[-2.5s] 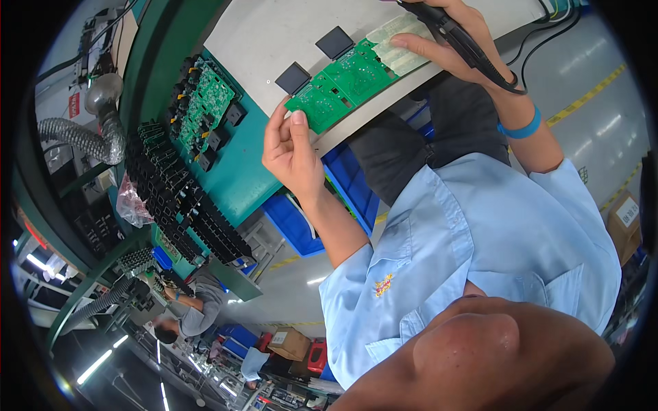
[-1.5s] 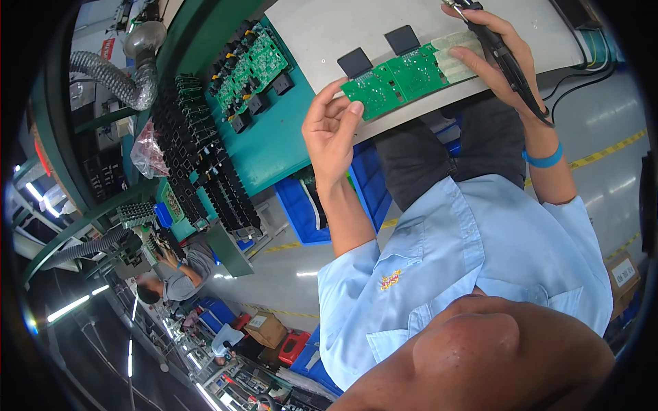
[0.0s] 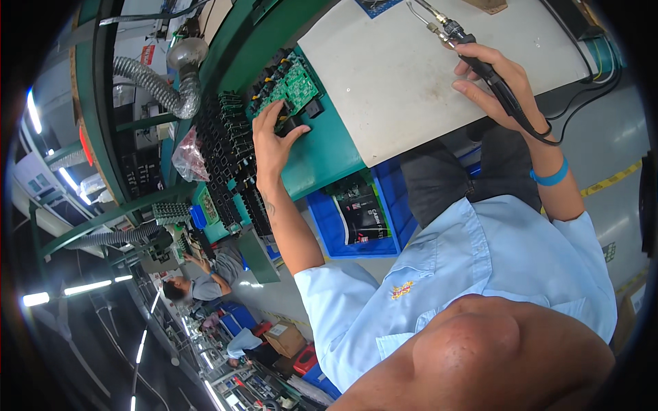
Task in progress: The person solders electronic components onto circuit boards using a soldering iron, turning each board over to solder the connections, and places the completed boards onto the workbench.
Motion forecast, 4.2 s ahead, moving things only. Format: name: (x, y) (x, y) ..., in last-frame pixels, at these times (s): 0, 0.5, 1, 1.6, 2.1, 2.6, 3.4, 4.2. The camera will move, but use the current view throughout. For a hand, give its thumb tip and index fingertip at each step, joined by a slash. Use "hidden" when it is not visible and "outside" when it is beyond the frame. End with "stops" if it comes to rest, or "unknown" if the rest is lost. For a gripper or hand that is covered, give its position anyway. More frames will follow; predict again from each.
black soldering iron with solder feeder: (483, 70) (480, 68) (480, 67) (483, 68) (481, 64) (484, 65) (479, 66) (500, 69)
green circuit board with tape and two black connectors: (290, 92) (271, 90) (261, 82) (284, 94) (293, 95) (293, 91) (294, 91) (417, 78)
left hand: (305, 129)/(283, 104) (275, 113)/(260, 100) (253, 106)/(240, 92) (272, 126)/(270, 100) (283, 129)/(282, 101) (279, 126)/(282, 96) (274, 121)/(275, 93) (392, 110)/(382, 59)
right hand: (461, 88)/(454, 52) (456, 85)/(449, 51) (454, 81)/(448, 47) (457, 80)/(452, 48) (460, 80)/(450, 46) (462, 80)/(454, 48) (457, 80)/(450, 48) (460, 64)/(461, 29)

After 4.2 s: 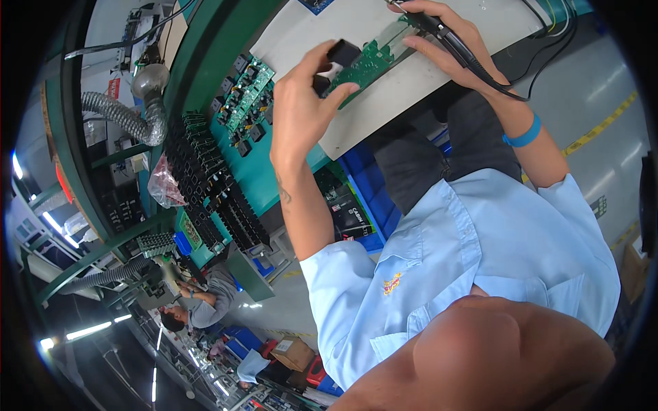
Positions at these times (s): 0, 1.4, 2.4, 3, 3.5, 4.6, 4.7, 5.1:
black soldering iron with solder feeder: (450, 39) (455, 39) (464, 97) (463, 104) (468, 95) (459, 42) (462, 40) (463, 37)
green circuit board with tape and two black connectors: (368, 62) (374, 77) (346, 69) (347, 69) (344, 67) (378, 74) (380, 73) (381, 68)
left hand: (349, 99)/(332, 50) (343, 110)/(316, 88) (352, 72)/(339, 63) (351, 70)/(340, 60) (345, 70)/(336, 62) (350, 118)/(330, 89) (351, 123)/(330, 96) (348, 103)/(338, 81)
right hand: (410, 42)/(405, 8) (413, 53)/(412, 15) (441, 100)/(430, 81) (441, 107)/(429, 93) (441, 98)/(429, 83) (412, 66)/(419, 11) (416, 63)/(421, 11) (421, 49)/(424, 8)

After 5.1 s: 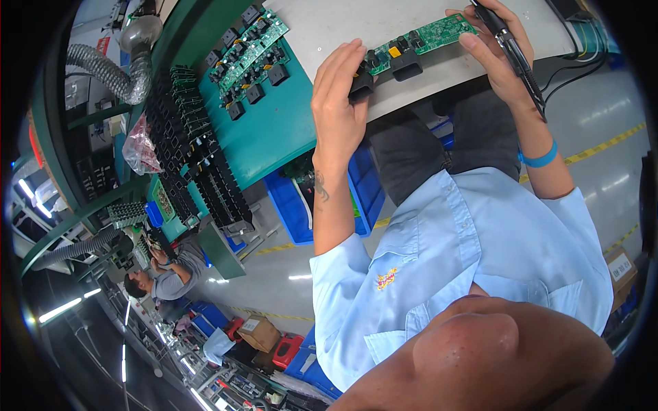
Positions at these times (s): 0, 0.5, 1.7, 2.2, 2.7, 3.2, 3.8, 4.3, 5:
black soldering iron with solder feeder: (504, 37) (506, 37) (478, 109) (482, 103) (471, 106) (473, 106) (538, 22) (508, 21) (492, 24)
green circuit board with tape and two black connectors: (413, 45) (414, 46) (371, 24) (370, 25) (388, 30) (390, 29) (374, 32) (320, 38) outside
left hand: (367, 75)/(365, 48) (368, 84)/(364, 47) (347, 60)/(343, 54) (349, 60)/(343, 56) (361, 67)/(351, 60) (363, 66)/(353, 58) (348, 70)/(340, 62) (296, 76)/(297, 69) (233, 37)/(212, 33)
right hand: (458, 36)/outside (459, 28)/outside (455, 114)/(446, 95) (458, 108)/(449, 88) (448, 111)/(436, 94) (451, 112)/(440, 94) (502, 8)/outside (471, 2)/outside (469, 20)/outside

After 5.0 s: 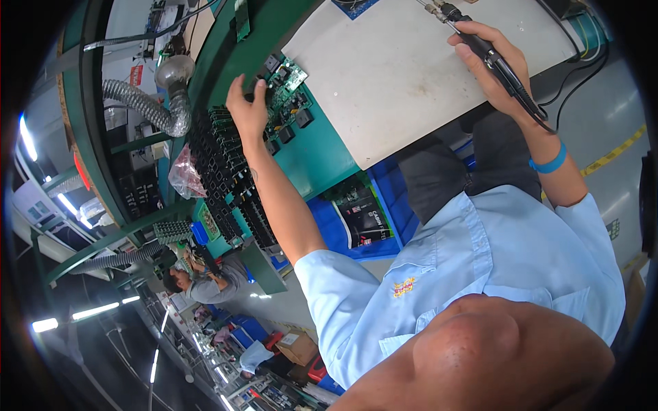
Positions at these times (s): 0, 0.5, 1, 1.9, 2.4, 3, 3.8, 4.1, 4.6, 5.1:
black soldering iron with solder feeder: (483, 49) (483, 53) (491, 46) (491, 50) (485, 55) (484, 65) (495, 58) (487, 67) (489, 78) (485, 142)
green circuit board with three black connectors: (276, 86) (269, 84) (330, 84) (392, 96) (383, 114) (375, 115) (382, 109) (394, 124) (403, 117) (384, 107)
left hand: (261, 81)/(242, 77) (257, 88)/(244, 77) (317, 75)/(322, 55) (362, 110)/(390, 86) (344, 102)/(343, 87) (335, 131)/(323, 113) (353, 135)/(334, 120) (375, 146)/(349, 121) (402, 134)/(389, 104) (375, 102)/(362, 81)
right hand: (462, 50)/(454, 21) (460, 48)/(453, 21) (457, 38)/(454, 16) (418, 60)/(426, 10) (413, 66)/(411, 22) (431, 77)/(426, 29) (439, 79)/(425, 34) (446, 89)/(425, 45) (447, 86)/(438, 42) (462, 141)/(451, 130)

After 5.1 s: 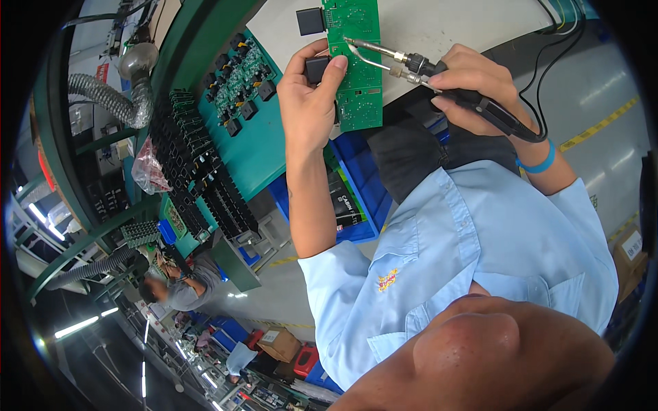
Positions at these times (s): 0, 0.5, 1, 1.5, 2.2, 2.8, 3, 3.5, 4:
black soldering iron with solder feeder: (467, 97) (459, 98) (460, 97) (498, 42) (465, 38) (470, 24) (481, 34) (440, 101) (440, 101)
green circuit board with three black connectors: (357, 62) (359, 66) (358, 64) (352, 62) (384, 72) (372, 60) (365, 62) stops
left hand: (345, 62)/(332, 44) (346, 64)/(330, 44) (347, 65)/(329, 44) (347, 69)/(319, 45) (380, 98)/(348, 51) (352, 101)/(333, 82) (329, 82)/(319, 76) (323, 73)/(324, 74) (324, 73)/(325, 75)
right hand: (441, 99)/(430, 83) (436, 100)/(420, 89) (436, 99)/(421, 90) (466, 48)/(461, 22) (415, 65)/(418, 2) (420, 36)/outside (435, 43)/(432, 9) (420, 111)/(402, 96) (419, 110)/(401, 96)

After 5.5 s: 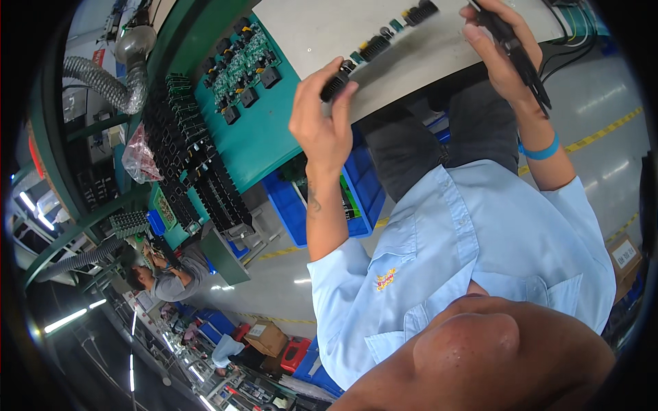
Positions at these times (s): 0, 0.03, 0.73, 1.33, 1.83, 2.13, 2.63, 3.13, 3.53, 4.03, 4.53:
black soldering iron with solder feeder: (504, 37) (505, 34) (477, 45) (482, 47) (487, 36) (487, 41) (476, 35) (472, 37) stops
green circuit board with three black connectors: (378, 45) (386, 48) (396, 62) (398, 58) (380, 44) outside outside stops
left hand: (353, 77)/(333, 64) (358, 80)/(337, 65) (376, 109)/(333, 81) (376, 110)/(342, 88) (329, 101)/(332, 91) (205, 39)/(191, 26) (271, 84)/(241, 66) (272, 86)/(250, 67) (262, 83)/(245, 68) (260, 83)/(244, 69) (256, 90)/(236, 69)
right hand: (460, 38)/(469, 3) (459, 35)/(469, 0) (446, 73)/(451, 18) (444, 81)/(448, 19) (447, 72)/(456, 9) (449, 75)/(460, 17) (447, 73)/(451, 17) (444, 67)/(448, 19) stops

